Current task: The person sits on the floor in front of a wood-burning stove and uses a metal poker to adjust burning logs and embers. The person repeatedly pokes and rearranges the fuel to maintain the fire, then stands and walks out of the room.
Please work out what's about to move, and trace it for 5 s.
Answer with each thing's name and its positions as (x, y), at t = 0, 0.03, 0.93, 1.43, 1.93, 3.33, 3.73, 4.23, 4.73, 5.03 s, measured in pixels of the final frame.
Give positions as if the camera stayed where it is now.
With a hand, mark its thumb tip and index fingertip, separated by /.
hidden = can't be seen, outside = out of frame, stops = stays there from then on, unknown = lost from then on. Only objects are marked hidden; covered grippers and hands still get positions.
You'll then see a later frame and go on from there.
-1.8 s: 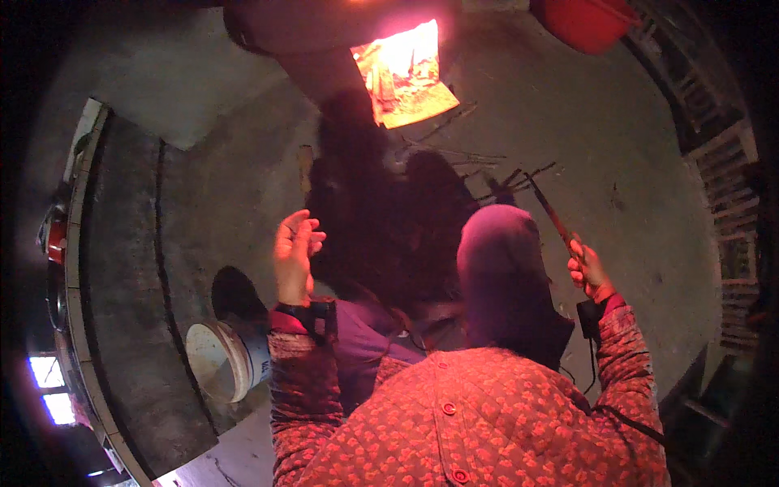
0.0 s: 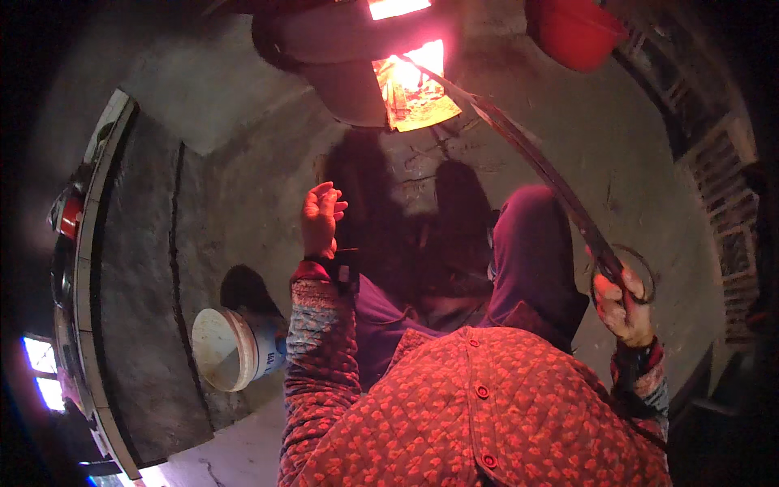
long metal fire tongs: (562, 192) (558, 186) (475, 93) (561, 184) (529, 171) (602, 226) (630, 231) (639, 233) (575, 206) (524, 147)
slender wooden stick: (474, 159) (474, 159) (474, 159) (474, 159) (474, 159) (492, 167) (524, 164) (546, 101) (458, 86) (426, 68)
left hand: (331, 190)/(330, 185) (331, 190)/(330, 185) (325, 193)/(327, 185) (327, 189)/(330, 180) (324, 195)/(325, 188) (336, 183)/(339, 177) (346, 178)/(350, 172) (364, 172)/(364, 169) (357, 178)/(356, 174) (352, 183)/(351, 177)
right hand: (632, 267)/(598, 250) (626, 256)/(591, 241) (523, 97)/(494, 107) (620, 204)/(591, 208) (578, 160)/(546, 183) (647, 258)/(629, 246) (683, 298)/(662, 284) (674, 350)/(657, 326) (645, 310)/(614, 287) (591, 210)/(557, 197)

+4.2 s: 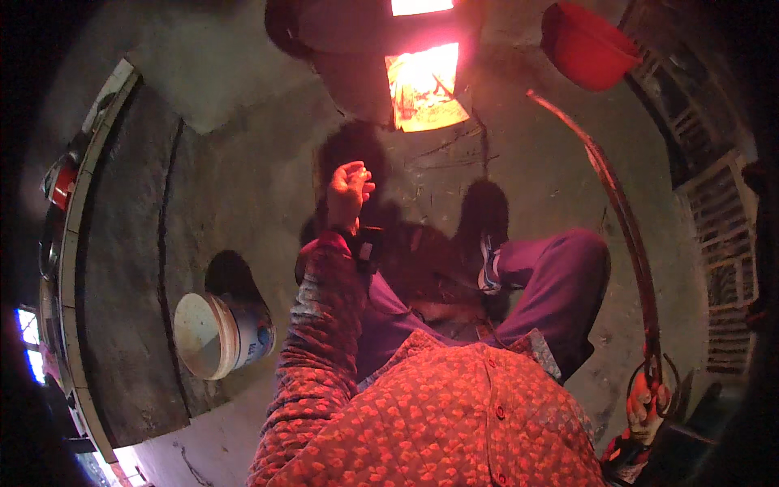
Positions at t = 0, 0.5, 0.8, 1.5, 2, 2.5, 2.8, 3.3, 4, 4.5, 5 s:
long metal fire tongs: (639, 262) (578, 227) (531, 160) (474, 95) (559, 147) (673, 246) (714, 256) (630, 216) (458, 170) (461, 159) (461, 177)
slender wooden stick: (560, 114) (465, 86) (429, 52) hidden hidden hidden hidden hidden hidden hidden hidden
left hand: (360, 168)/(361, 164) (352, 173)/(352, 169) (345, 177)/(346, 171) (338, 192)/(339, 186) (338, 184)/(339, 179) (315, 180)/(317, 177) (314, 183)/(315, 181) (319, 185)/(320, 179) (321, 185)/(322, 177) (336, 186)/(336, 177) (329, 176)/(330, 167)
right hand: (661, 385)/(646, 359) (637, 344)/(608, 316) (594, 234)/(560, 215) (511, 110)/(488, 113) (616, 175)/(579, 173) (696, 264)/(679, 260) (728, 262)/(714, 253) (710, 245)/(692, 231) (501, 158)/(488, 179) (484, 146)/(478, 163) (499, 188)/(506, 195)

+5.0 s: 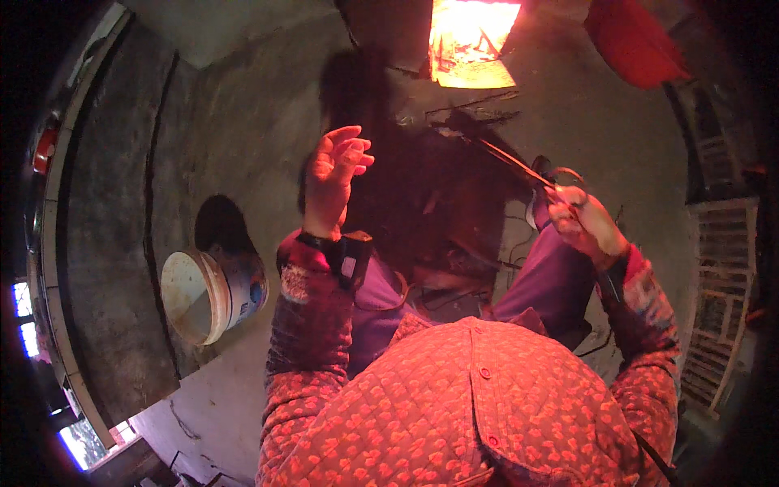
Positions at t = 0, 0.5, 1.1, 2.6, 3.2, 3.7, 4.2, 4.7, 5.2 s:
long metal fire tongs: (517, 164) (613, 299) (576, 282) (592, 274) (610, 165) (595, 153) (611, 211) (621, 248) (626, 254)
long curved stick: hidden (512, 189) (512, 189) (480, 159) (468, 61) (468, 58) (457, 93) (502, 135) (515, 108)
left hand: (358, 143)/(358, 129) (407, 129)/(403, 119) (392, 127)/(391, 119) (392, 139)/(391, 130) (412, 164)/(412, 147) (407, 173)/(408, 152) (383, 165)/(348, 138) (373, 152)/(352, 110) (395, 154)/(383, 132)
right hand: (559, 190)/(565, 199) (639, 394)/(630, 364) (629, 299)/(597, 302) (648, 372)/(639, 340) (670, 248)/(653, 219) (658, 239)/(644, 204) (694, 328)/(677, 281) (683, 362)/(677, 314) (684, 372)/(678, 325)

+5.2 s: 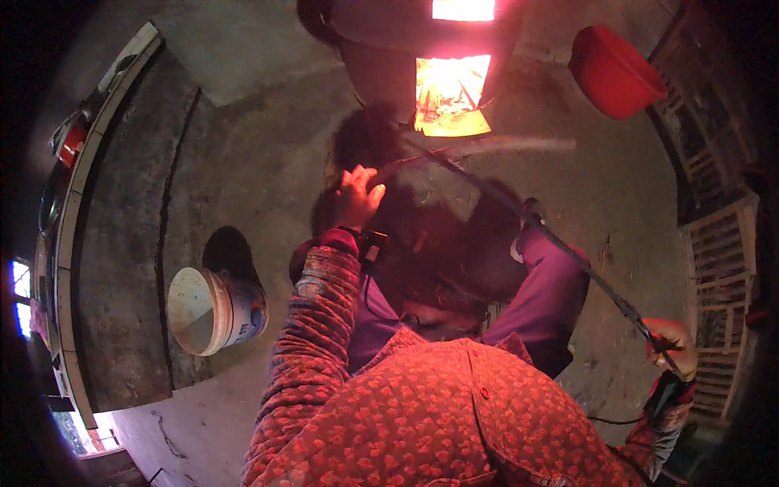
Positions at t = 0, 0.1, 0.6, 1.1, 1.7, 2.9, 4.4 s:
long metal fire tongs: (578, 262) (574, 253) (525, 222) (542, 157) (528, 130) (470, 180) (479, 243)
long curved stick: (469, 147) (463, 126) (417, 148) (444, 90) hidden hidden hidden
knobbly wooden stick: (463, 150) (463, 150) (463, 150) (463, 150) (463, 150) (463, 150) (463, 174)
left hand: (381, 190)/(372, 172) (393, 195)/(388, 195) (433, 208)/(432, 208) (417, 214)/(421, 194) (402, 208)/(405, 190) (355, 195)/(360, 180) (360, 198)/(368, 179)
right hand: (655, 363)/(642, 321) (652, 359)/(639, 318) (588, 305)/(575, 276) (568, 187)/(558, 174) (566, 159)/(550, 154) (494, 181)/(492, 195) (503, 257)/(499, 262)

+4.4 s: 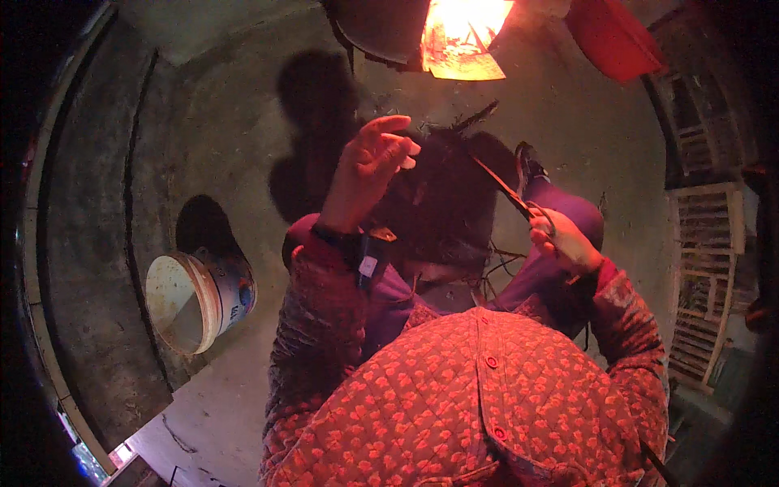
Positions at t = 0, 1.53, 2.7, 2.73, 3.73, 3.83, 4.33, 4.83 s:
long metal fire tongs: (511, 195) (515, 213) (581, 277) (584, 281) (579, 116) (572, 97) (517, 52) (585, 114)
knobbly wooden stick: (469, 121) (443, 153) (483, 163) (485, 164) (468, 37) (465, 29) hidden hidden
left hand: (407, 143)/(408, 120) (409, 133)/(403, 119) (419, 132)/(409, 119) (420, 131)/(410, 119) (407, 148)/(398, 132) (411, 148)/(403, 132) (399, 156)/(392, 139) (405, 138)/(402, 120)
right hand: (537, 210)/(533, 215) (522, 216)/(515, 226) (626, 351)/(612, 320) (627, 357)/(614, 325) (608, 181)/(596, 155) (600, 159)/(589, 134) (533, 75)/(523, 65) (617, 143)/(599, 129)

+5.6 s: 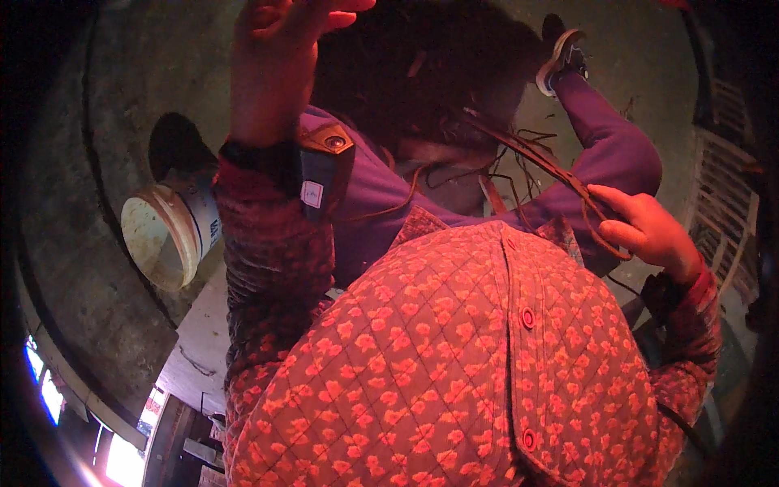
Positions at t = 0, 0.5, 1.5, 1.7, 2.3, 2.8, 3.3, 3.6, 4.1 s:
long metal fire tongs: (545, 164) (539, 150) (650, 143) (666, 132) (635, 157) (661, 234) (656, 254) (642, 247) (650, 71)
crooked thin branch: hidden hidden outside outside (577, 11) (661, 58) (667, 10) hidden hidden
right hand: (605, 227)/(593, 190) (589, 212)/(583, 171) (672, 239)/(662, 190) (681, 252)/(672, 208) (654, 246)/(644, 214) (646, 325)/(645, 299) (621, 364)/(621, 330) (619, 354)/(621, 309) (677, 191)/(656, 139)

